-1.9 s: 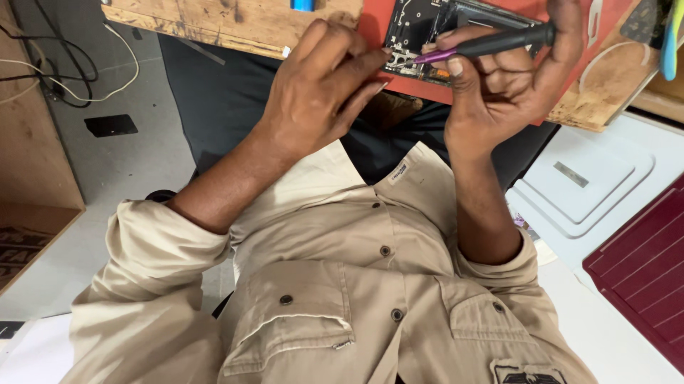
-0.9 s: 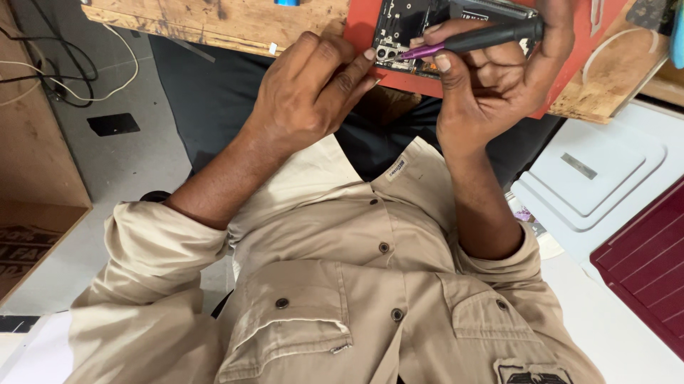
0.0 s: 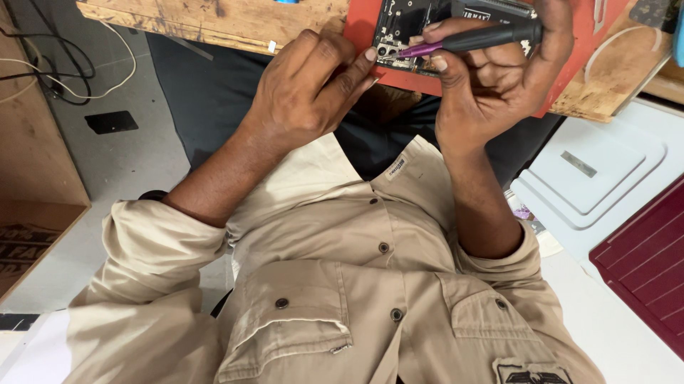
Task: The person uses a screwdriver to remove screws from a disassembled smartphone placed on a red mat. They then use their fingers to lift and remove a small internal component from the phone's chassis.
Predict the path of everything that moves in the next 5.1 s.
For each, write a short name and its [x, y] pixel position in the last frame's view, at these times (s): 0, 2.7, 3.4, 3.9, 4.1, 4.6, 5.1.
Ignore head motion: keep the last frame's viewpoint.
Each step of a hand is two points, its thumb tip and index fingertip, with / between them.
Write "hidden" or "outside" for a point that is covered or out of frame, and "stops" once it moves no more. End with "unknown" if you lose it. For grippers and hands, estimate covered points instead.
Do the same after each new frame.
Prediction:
black and purple precision screwdriver: [470, 39] [430, 72] [410, 81] [390, 98] [391, 96] [393, 92] [371, 88]
right hand: [444, 51]/outside [412, 84]/[404, 78] [397, 92]/[385, 92] [381, 101]/[366, 107] [383, 82]/[392, 60] [439, 58]/[421, 58] [424, 79]/[405, 90]

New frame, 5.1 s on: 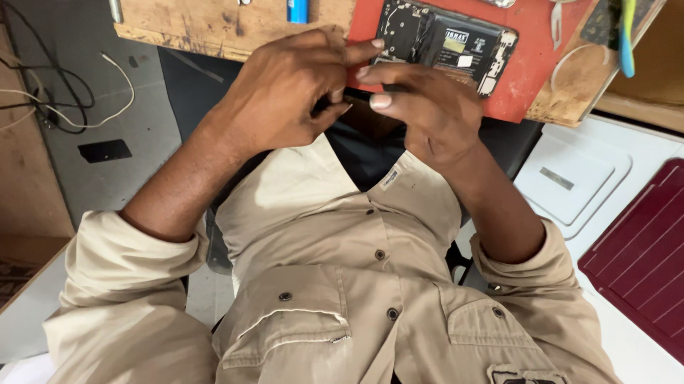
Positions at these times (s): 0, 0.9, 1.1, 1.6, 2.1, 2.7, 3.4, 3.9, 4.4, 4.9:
black and purple precision screwdriver: [358, 94] [367, 98] [365, 95] [366, 94] [372, 94] [515, 43] [590, 71] [565, 70] [542, 71] [546, 89]
left hand: [339, 107]/[322, 102] [341, 102]/[318, 100] [339, 101]/[323, 99] [341, 98]/[318, 101] [342, 97]/[318, 92] [352, 75]/[346, 71] [493, 63]/[484, 52] [496, 65]/[489, 49] unknown
right hand: [402, 86]/[386, 93] [375, 69]/[422, 44] [380, 103]/[379, 110] [384, 60]/[416, 49] [412, 64]/[403, 66] [482, 43]/[601, 21] [575, 57]/[580, 96] [559, 74]/[624, 82] [525, 85]/[613, 67] [522, 84]/[594, 63]

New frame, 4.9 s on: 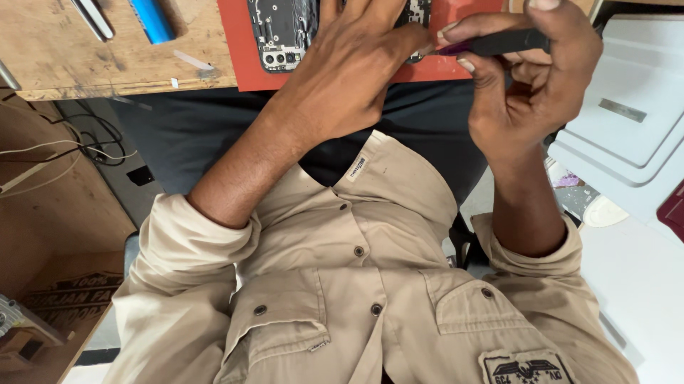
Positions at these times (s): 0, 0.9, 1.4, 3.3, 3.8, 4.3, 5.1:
black and purple precision screwdriver: [494, 44] [481, 56] [459, 67] [463, 78] [467, 75] [590, 20] [557, 11]
left hand: [374, 67]/[414, 48] [382, 84]/[396, 55] [377, 91]/[386, 54] unknown
right hand: [472, 39]/outside [469, 55]/[502, 17] [453, 70]/[489, 8] [470, 70]/[487, 56] [475, 74]/[475, 68] [555, 23]/outside [538, 6]/[593, 12]

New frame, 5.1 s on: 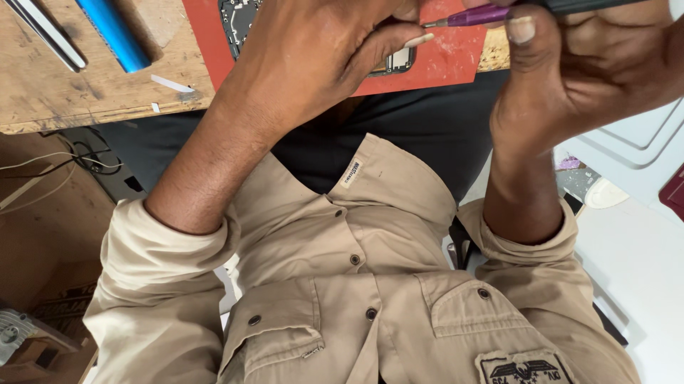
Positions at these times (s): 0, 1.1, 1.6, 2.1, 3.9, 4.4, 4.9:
black and purple precision screwdriver: [550, 6] [514, 8] [490, 10] [470, 12] [475, 37] [473, 19] [491, 4]
right hand: [530, 2]/[589, 6] [491, 29]/outside [475, 25]/outside [450, 33]/outside [468, 20]/outside [482, 15]/[471, 2] [468, 12]/outside

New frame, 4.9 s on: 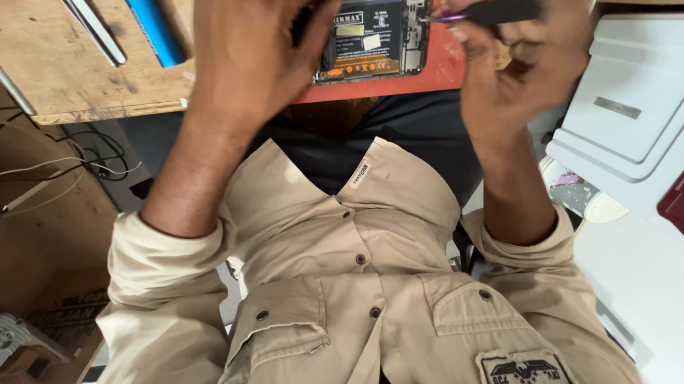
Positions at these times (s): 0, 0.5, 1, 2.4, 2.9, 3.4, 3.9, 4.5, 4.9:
black and purple precision screwdriver: [489, 13] [531, 17] [498, 27] [447, 47] [456, 32] [454, 38] [450, 40] [457, 47] [452, 60]
black film flap: [320, 41] [320, 41] [320, 41] [320, 41] [320, 41] [319, 39] [292, 33] [293, 27] [297, 37]
left hand: [323, 11]/[315, 3] [412, 40]/[402, 31] [400, 45]/[396, 31] [343, 197]/[357, 173] [302, 124]/[290, 64] [306, 105]/[300, 43] [307, 83]/[294, 42] [294, 90]/[293, 60] [309, 100]/[308, 65]
right hand: [468, 21]/outside [505, 33]/outside [489, 43]/[561, 7] [438, 36]/[464, 1] [433, 44]/outside [452, 37]/outside [441, 44]/[473, 2] [448, 49]/[485, 10] [449, 48]/[466, 20]

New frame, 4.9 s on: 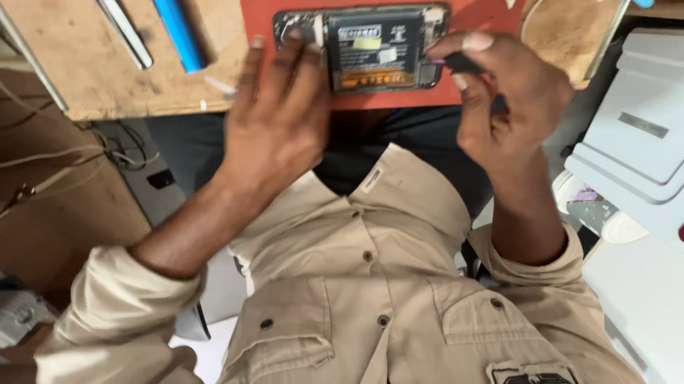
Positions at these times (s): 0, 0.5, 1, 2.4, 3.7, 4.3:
black and purple precision screwdriver: [462, 63] [451, 61] [459, 48] [454, 43] [458, 73] [468, 33]
left hand: [315, 98]/[315, 62] [319, 63]/[298, 25] [349, 59]/[351, 12] [311, 76]/[268, 7] [314, 74]/[278, 5] [313, 81]/[263, 12]
right hand: [460, 50]/[478, 23] [434, 69]/[471, 28] [452, 63]/[483, 20] [422, 66]/[470, 8] [422, 100]/[439, 80] [474, 49]/[495, 1]

